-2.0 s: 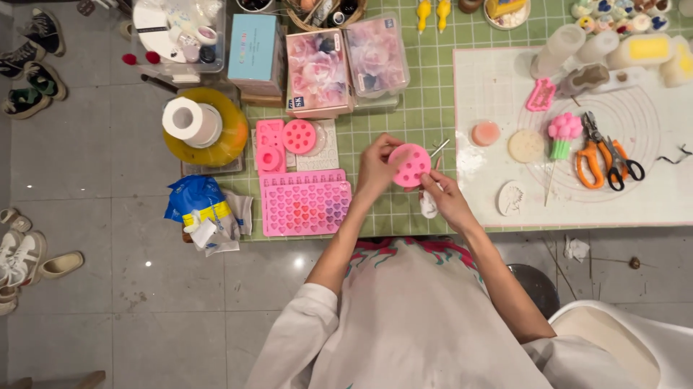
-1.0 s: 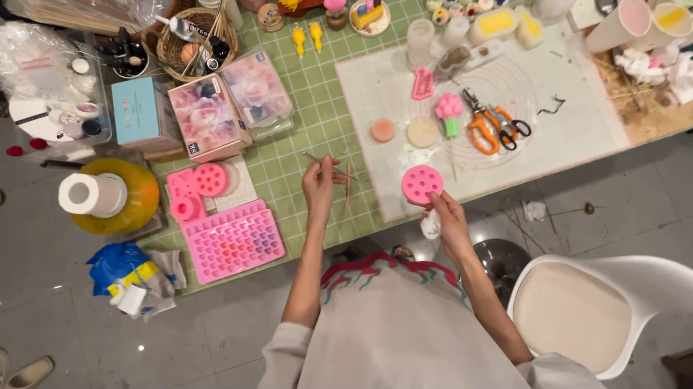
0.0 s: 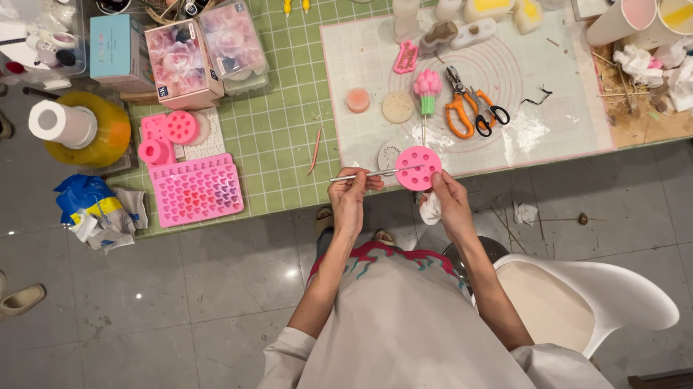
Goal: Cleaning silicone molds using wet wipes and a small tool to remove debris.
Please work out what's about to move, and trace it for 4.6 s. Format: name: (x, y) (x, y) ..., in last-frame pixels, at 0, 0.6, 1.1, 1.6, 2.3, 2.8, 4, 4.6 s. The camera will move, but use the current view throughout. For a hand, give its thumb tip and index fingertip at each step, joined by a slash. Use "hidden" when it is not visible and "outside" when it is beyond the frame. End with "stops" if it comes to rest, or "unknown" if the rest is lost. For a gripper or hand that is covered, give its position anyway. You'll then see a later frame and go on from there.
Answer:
round pink silicone mold with holes: (417, 169) (411, 164) (410, 164) (411, 159) (411, 154) (411, 151) (421, 151) (419, 150)
thin metal tool: (370, 174) (364, 176) (358, 167) (359, 170) (354, 171) (356, 166) (361, 150) (380, 158)
crumpled white wet wipe: (430, 209) (424, 206) (427, 205) (418, 203) (414, 200) (415, 196) (427, 196) (423, 196)
left hand: (360, 172)/(367, 172) (355, 168)/(362, 173) (345, 161)/(352, 163) (347, 168)/(354, 171) (345, 167)/(352, 169) (346, 163)/(352, 165) (361, 141)/(359, 149) (390, 159)/(389, 162)
right hand: (437, 174)/(422, 172) (428, 172)/(417, 165) (429, 171)/(417, 166) (427, 169)/(413, 166) (426, 164)/(413, 161) (425, 162)/(414, 159) (436, 159)/(424, 165) (434, 160)/(421, 158)

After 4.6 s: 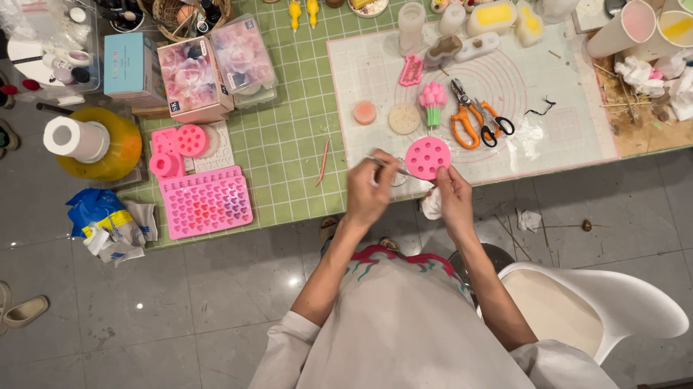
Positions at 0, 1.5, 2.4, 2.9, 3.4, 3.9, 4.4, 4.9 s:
round pink silicone mold with holes: (428, 158) (428, 149) (426, 154) (435, 148) (433, 145) (428, 144) (434, 141) (410, 152)
thin metal tool: (390, 166) (374, 178) (374, 178) (375, 170) (375, 168) (375, 166) (362, 170) (323, 159)
crumpled white wet wipe: (432, 203) (424, 200) (428, 201) (435, 196) (433, 193) (430, 191) (435, 189) (422, 197)
left hand: (400, 167)/(400, 170) (374, 174)/(378, 177) (370, 174)/(375, 178) (371, 168)/(378, 169) (372, 165)/(377, 166) (370, 162)/(376, 166) (360, 166)/(365, 170) (336, 148)/(317, 150)
right hand: (442, 167)/(430, 165) (437, 165)/(425, 157) (447, 165)/(429, 169) (455, 160)/(437, 161) (452, 156)/(435, 162) (449, 154)/(431, 158) (451, 153)/(438, 155) (416, 168)/(413, 167)

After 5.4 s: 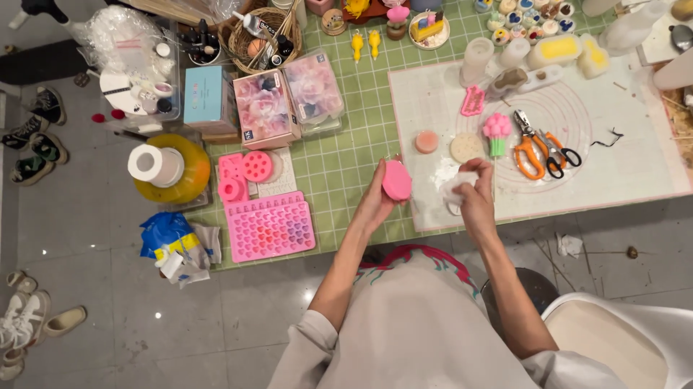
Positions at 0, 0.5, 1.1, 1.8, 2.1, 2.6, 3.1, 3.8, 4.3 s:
round pink silicone mold with holes: (396, 180) (388, 189) (378, 197) (387, 197) (387, 196) (379, 186) (374, 183) (266, 169) (256, 161)
crumpled white wet wipe: (460, 186) (428, 196) (376, 197) (410, 183) (413, 188) (398, 191) (375, 204) (396, 194) (422, 202)
left hand: (381, 162)/(397, 156) (371, 168)/(396, 176) (367, 173)/(388, 180) (372, 176)/(392, 185) (370, 174)/(394, 179) (361, 167)/(383, 165) (355, 166)/(377, 163) (271, 170)/(248, 159) (357, 153)/(348, 161)
right hand: (458, 188)/(467, 165) (423, 196)/(421, 189) (376, 203)/(377, 182) (402, 179)/(406, 169) (409, 187)/(411, 178) (391, 191)/(399, 179) (368, 210)/(367, 196) (397, 190)/(397, 190) (428, 188)/(422, 188)

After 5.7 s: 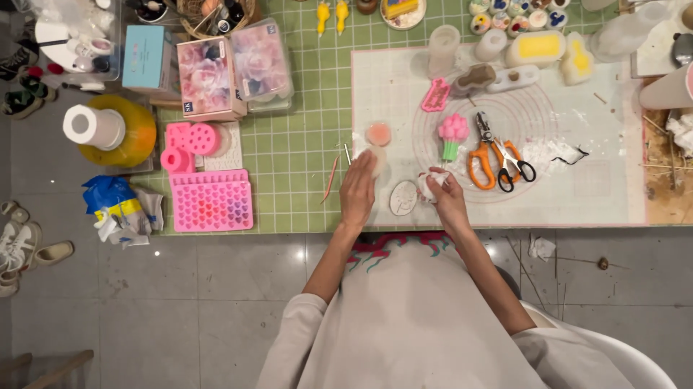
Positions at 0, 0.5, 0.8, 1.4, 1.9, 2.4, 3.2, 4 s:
crumpled white wet wipe: (432, 185) (392, 176) (404, 160) (406, 160) (379, 194) (389, 201) (399, 200) (399, 203)
round translucent beige silicone mold: (374, 162) (372, 164) (367, 175) (368, 178) (364, 172) (367, 169) (363, 169) (385, 178)
left hand: (369, 176)/(368, 159) (354, 168)/(369, 164) (350, 170)/(365, 168) (348, 175)/(363, 175) (344, 173)/(359, 171) (344, 176)/(360, 167) (348, 177)/(356, 168) (374, 196)/(377, 174)
right hand: (428, 180)/(426, 171) (395, 174)/(395, 164) (404, 157)/(402, 149) (403, 165)/(399, 155) (387, 190)/(383, 180) (380, 178)/(378, 194) (386, 184)/(377, 188) (389, 181)/(384, 186)

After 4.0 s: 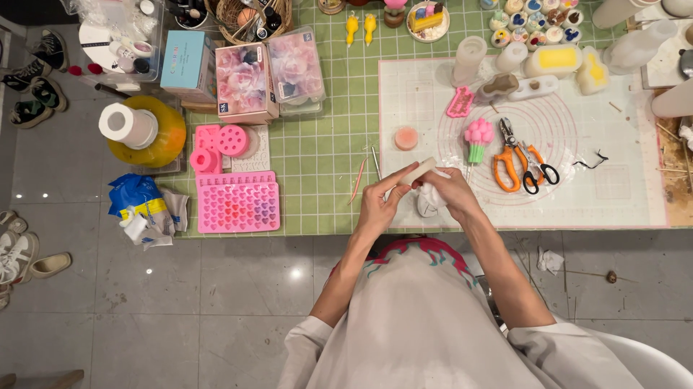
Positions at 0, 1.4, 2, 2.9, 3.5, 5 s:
crumpled white wet wipe: (430, 196) (427, 204) (432, 203) (430, 199) (438, 201) (382, 183)
round translucent beige silicone mold: (418, 171) (410, 175) (409, 181) (409, 176) (416, 174) (382, 172)
left hand: (410, 185)/(413, 164) (392, 170)/(393, 160) (403, 170)/(399, 169) (414, 180)/(407, 163) (351, 143)/(364, 169) (369, 177)/(373, 165)
right hand: (421, 174)/(414, 180) (415, 185)/(410, 176) (412, 192)/(407, 185) (414, 189)/(410, 177) (421, 192)/(414, 178) (390, 188)/(381, 173)

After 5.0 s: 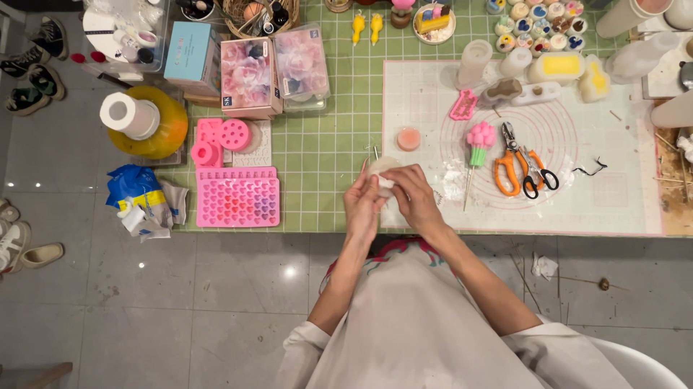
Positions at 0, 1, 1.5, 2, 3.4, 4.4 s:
crumpled white wet wipe: (386, 184) (379, 163) (375, 179) (385, 193) (373, 194) (387, 187)
round translucent beige silicone mold: (384, 173) (363, 174) (358, 168) stops
left hand: (372, 177)/(376, 166) (350, 174)/(352, 165) (344, 172)/(345, 163) stops
right hand: (393, 190)/(385, 174) (375, 166)/(370, 159) (366, 185)/(370, 172) (383, 176)/(385, 170) (373, 176)/(375, 169) (381, 170)/(389, 170)

